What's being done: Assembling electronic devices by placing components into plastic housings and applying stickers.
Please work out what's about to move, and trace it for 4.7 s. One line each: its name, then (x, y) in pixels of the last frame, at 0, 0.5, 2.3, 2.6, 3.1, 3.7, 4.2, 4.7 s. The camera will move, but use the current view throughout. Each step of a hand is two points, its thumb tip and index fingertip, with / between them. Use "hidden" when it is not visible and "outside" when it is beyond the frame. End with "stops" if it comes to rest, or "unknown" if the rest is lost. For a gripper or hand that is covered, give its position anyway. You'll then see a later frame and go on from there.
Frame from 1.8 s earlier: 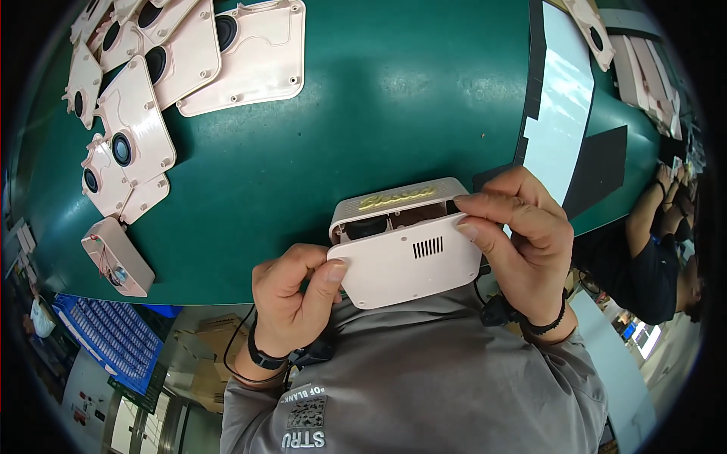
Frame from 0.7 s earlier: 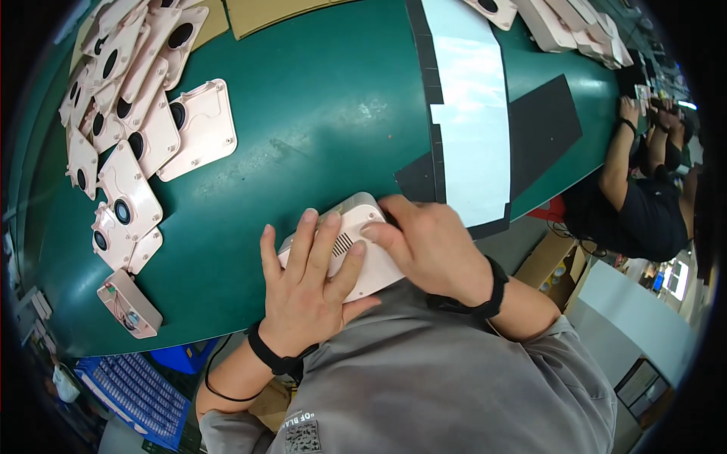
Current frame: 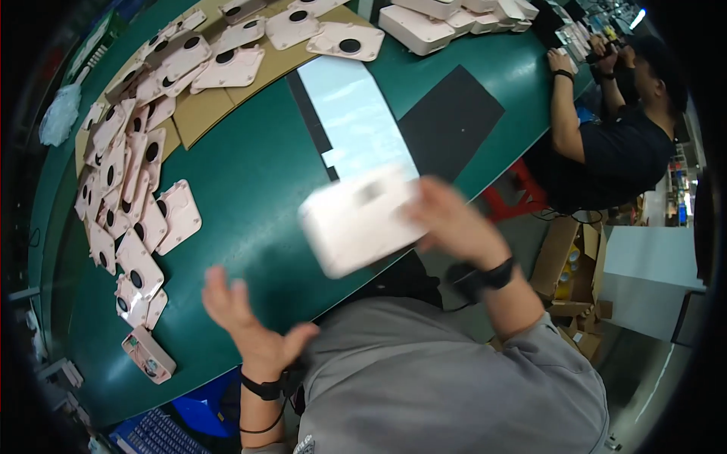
pink speaker housing with gold logo: (359, 222) (527, 81) stops
pink back cover with vent: (366, 220) (534, 75) stops
pink speaker housing with blue battery: (148, 355) (145, 355) (275, 260) (278, 259) (279, 279) (274, 285) (275, 284) (294, 265)
small black tape strip: hidden hidden (296, 188) (295, 217) (308, 250) (287, 295) (291, 291) hidden
left hand: (310, 319)/(243, 276) (165, 349)/(133, 368) (296, 274)/(268, 264) (309, 266)/(285, 269) (297, 292)/(287, 294) (287, 299)/(284, 298) (292, 296)/(290, 294) (318, 281)/(314, 281)
right hand: (399, 207)/(397, 202) (489, 85)/(487, 90) (301, 180)/(298, 183) (301, 212)/(296, 213) (316, 245)/(312, 247) (296, 285)/(289, 286) (293, 283)/(287, 282) (310, 271)/(306, 271)

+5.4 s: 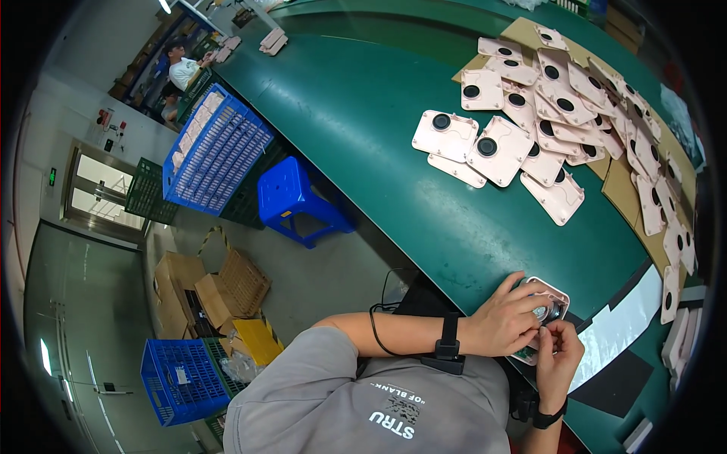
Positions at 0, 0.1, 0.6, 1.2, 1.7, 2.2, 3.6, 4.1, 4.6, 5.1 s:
pink speaker housing with blue battery: (538, 316) (538, 316) (537, 317) (540, 324) (527, 314) (523, 318) (542, 301) (545, 295) stops
small black tape strip: hidden hidden hidden hidden (527, 328) (518, 335) (538, 310) (541, 308) (544, 307) hidden
left hand: (532, 333)/(529, 327) (530, 333)/(528, 326) (532, 336)/(528, 331) (531, 344)/(531, 336) (513, 330)/(519, 325) (510, 331)/(519, 328) (517, 316)/(563, 261) (521, 319)/(559, 257) (534, 300)/(554, 261) (534, 298)/(554, 286)
right hand: (545, 330)/(548, 328) (544, 333)/(547, 330) (544, 333)/(544, 330) (542, 342)/(542, 341) (531, 338)/(534, 333) (523, 344)/(526, 339) (571, 296)/(577, 289) (534, 319)/(545, 306) (548, 319)/(554, 311) (556, 327)/(564, 321)

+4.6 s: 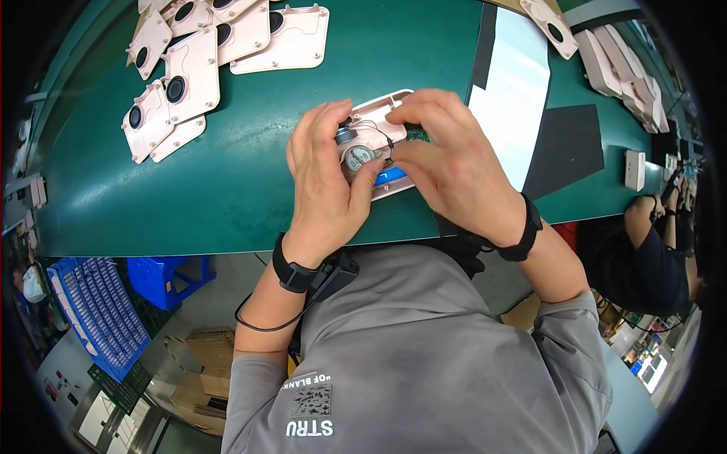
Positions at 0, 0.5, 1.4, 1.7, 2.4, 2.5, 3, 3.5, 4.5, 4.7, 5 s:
left hand: (373, 162)/(348, 107) (372, 159)/(377, 131) (373, 158)/(386, 145) (371, 163)/(387, 153) (371, 166)/(388, 156) (372, 165)/(389, 156) (370, 165)/(388, 154) (373, 165)/(388, 156) (371, 159)/(362, 113) (374, 163)/(368, 118) (375, 164)/(375, 128)
right hand: (408, 168)/(405, 155) (428, 167)/(430, 154) (409, 161)/(410, 148) (415, 160)/(407, 146) (433, 148)/(428, 141) (420, 148)/(417, 139) (425, 163)/(420, 140) (421, 158)/(408, 140) (419, 160)/(415, 149) (410, 151)/(401, 141) (410, 143)/(418, 132)

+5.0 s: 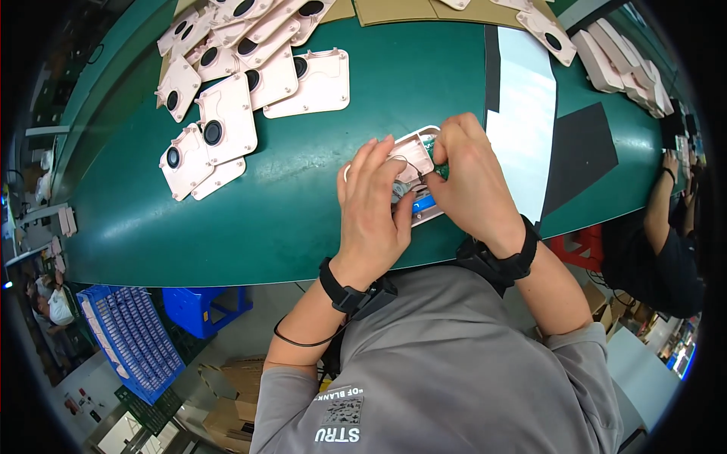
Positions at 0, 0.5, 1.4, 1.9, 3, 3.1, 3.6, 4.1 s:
pink speaker housing with blue battery: (404, 179) (413, 182) (427, 199) (430, 197) (422, 179) (421, 178) (426, 195) (419, 200)
pink back cover with vent: (314, 83) (314, 83) (533, 125) (529, 145) (430, 208) (429, 207) (431, 201) (419, 209)
small black tape strip: (417, 187) (418, 188) (435, 204) (435, 202) hidden hidden hidden hidden
left hand: (406, 194)/(404, 162) (405, 195)/(377, 149) (421, 216)/(391, 155) (433, 225)/(387, 150) (377, 208)/(376, 219) (377, 206)/(375, 217) (394, 182)/(372, 156) (434, 254)/(428, 195)
right hand: (435, 171)/(442, 161) (352, 61)/(360, 50) (501, 173)/(500, 138) (528, 125)/(532, 97) (475, 179)/(470, 162) (473, 179)/(468, 159) (462, 166)/(463, 157) (431, 187)/(451, 197)

